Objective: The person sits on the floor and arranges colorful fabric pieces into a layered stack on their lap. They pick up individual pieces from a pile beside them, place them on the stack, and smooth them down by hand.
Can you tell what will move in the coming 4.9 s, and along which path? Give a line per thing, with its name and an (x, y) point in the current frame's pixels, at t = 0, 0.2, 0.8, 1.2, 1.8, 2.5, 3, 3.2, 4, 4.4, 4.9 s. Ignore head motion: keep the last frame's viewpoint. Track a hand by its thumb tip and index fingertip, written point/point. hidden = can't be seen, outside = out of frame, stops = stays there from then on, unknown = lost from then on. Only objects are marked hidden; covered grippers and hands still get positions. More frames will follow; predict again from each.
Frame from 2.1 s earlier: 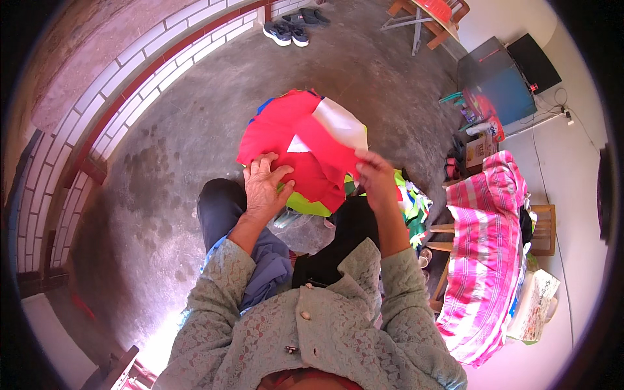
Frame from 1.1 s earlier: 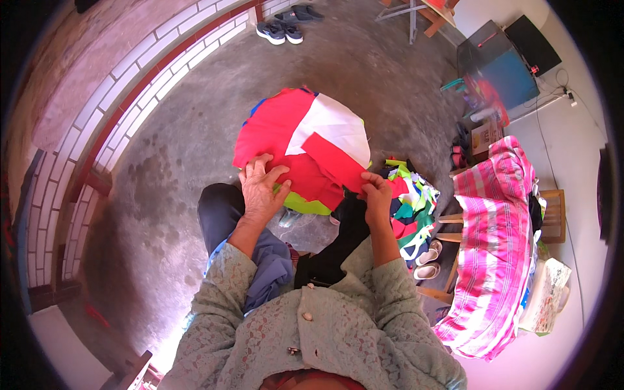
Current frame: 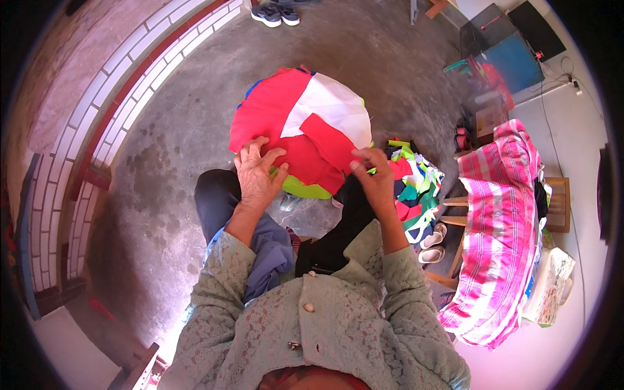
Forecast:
large irregular red fabric piece: (308, 164) (308, 164) (308, 162) (309, 163) (310, 165) (318, 175) stops
right hand: (354, 166)/(356, 155) (334, 181)/(344, 170) (338, 177)/(343, 175) (337, 185)/(339, 168) (337, 194)/(336, 186) (342, 170)/(346, 158) (321, 181)/(324, 154) (316, 181)/(320, 153) (393, 173)/(395, 162) (393, 192)/(392, 189) (388, 183)/(394, 178)

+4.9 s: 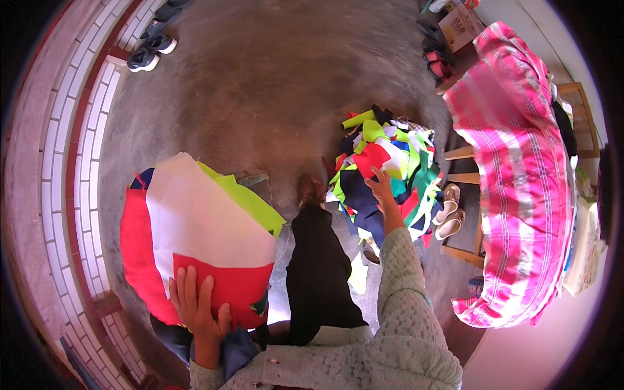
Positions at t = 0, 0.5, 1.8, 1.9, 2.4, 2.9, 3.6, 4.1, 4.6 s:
small red fabric piece: (371, 159) (391, 147) (181, 294) (182, 293) (170, 310) (189, 290) (207, 299) stops
left hand: (226, 302)/(208, 279) (227, 299)/(211, 277) (141, 302)/(157, 278) (141, 301)/(158, 278) (136, 301)/(153, 277) (174, 289)/(153, 276) (187, 293)/(154, 279) (205, 293)/(185, 270) (203, 292)/(184, 267)
right hand: (363, 180)/(371, 167) (386, 166)/(397, 151) (197, 302)/(179, 282) (197, 300)/(179, 280) (188, 319)/(162, 300) (213, 298)/(184, 286) (211, 305)/(194, 268) (211, 303)/(193, 269) (369, 223)/(365, 206)

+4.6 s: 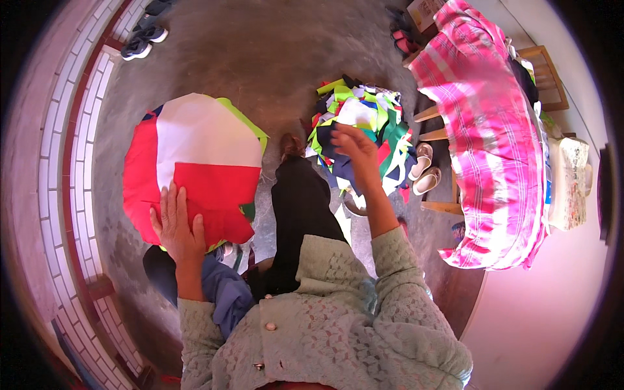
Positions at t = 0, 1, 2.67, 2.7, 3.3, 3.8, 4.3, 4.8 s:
long navy fabric piece: (338, 161) (338, 157) (422, 67) (422, 62) (18, 183) (175, 187) (192, 175) (186, 177)
long navy fabric piece: hidden hidden hidden hidden hidden (212, 220) (209, 216) (196, 217)
left hand: (197, 212)/(181, 188) (191, 230)/(174, 207) (199, 218)/(179, 193) (197, 219)/(179, 194) (126, 240)/(140, 200) (130, 227)/(141, 203) (134, 223)/(142, 205) (144, 221)/(145, 208)
right hand: (340, 141)/(335, 131) (344, 147)/(347, 132) (485, 37)/(483, 28) (490, 28)/(486, 19) unknown

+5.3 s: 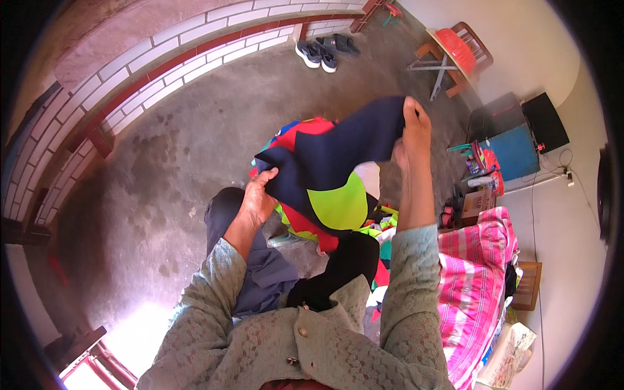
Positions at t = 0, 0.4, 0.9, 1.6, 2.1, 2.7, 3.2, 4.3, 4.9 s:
long navy fabric piece: (349, 141) (350, 58) (333, 111) (342, 141) (335, 143) stops
rounded lime green fabric piece: (339, 205) (335, 196) (335, 196) (334, 195) (334, 195) (333, 195) (329, 194) (374, 206) (364, 225)
left hand: (274, 169)/(279, 161) (275, 169)/(279, 163) (276, 170)/(280, 162) (275, 172)/(277, 163) (273, 171)/(276, 163) (269, 167)/(275, 162) (253, 164)/(264, 162) stops
right hand: (410, 98)/(399, 98) (421, 47)/(403, 43) (370, 63)/(365, 71) (399, 136)/(396, 139) (401, 168)/(402, 168) (364, 217)/(371, 212) (347, 215)/(360, 205) (402, 216)/(402, 218) (366, 205)/(372, 204)

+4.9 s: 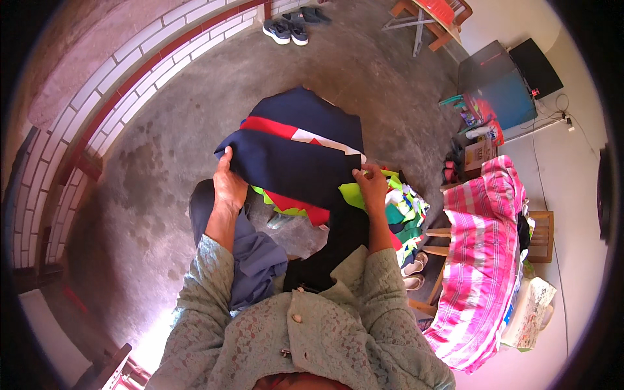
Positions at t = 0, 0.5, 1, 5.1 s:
long navy fabric piece: (293, 168) (307, 158) (302, 152) (325, 146)
rounded lime green fabric piece: (359, 192) (374, 195) (364, 192) (357, 214)
left hand: (227, 147)/(241, 142) (232, 140)/(244, 135) (242, 132)/(234, 114) unknown
right hand: (356, 172)/(363, 169) (387, 164)/(391, 168) (383, 165)/(383, 165) (370, 194)/(372, 189)

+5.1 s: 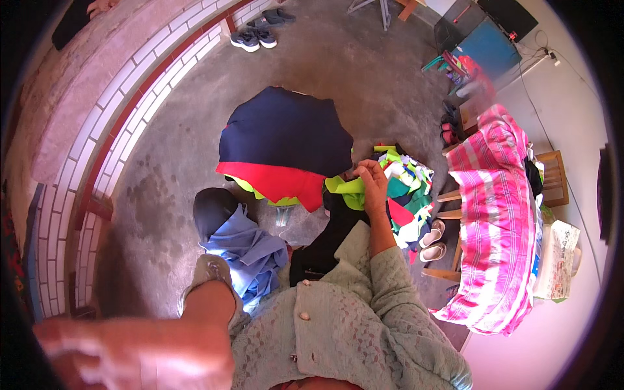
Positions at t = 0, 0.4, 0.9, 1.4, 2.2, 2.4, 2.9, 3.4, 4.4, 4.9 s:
rounded lime green fabric piece: (348, 191) (346, 186) (301, 194) (281, 163) (281, 164) (270, 164) (278, 166) stops
dark teal green fabric piece: hidden hidden hidden hidden (397, 189) (397, 189) (397, 189) (397, 189) (397, 189) (428, 201)
right hand: (359, 169)/(360, 164) (355, 180)/(359, 162) (328, 189)/(331, 175) (316, 171)/(317, 159) (312, 173)/(315, 164) (309, 173)/(311, 163) (350, 177)/(354, 170) (392, 225)/(392, 224) (387, 214)/(387, 217) (444, 204)/(444, 198)

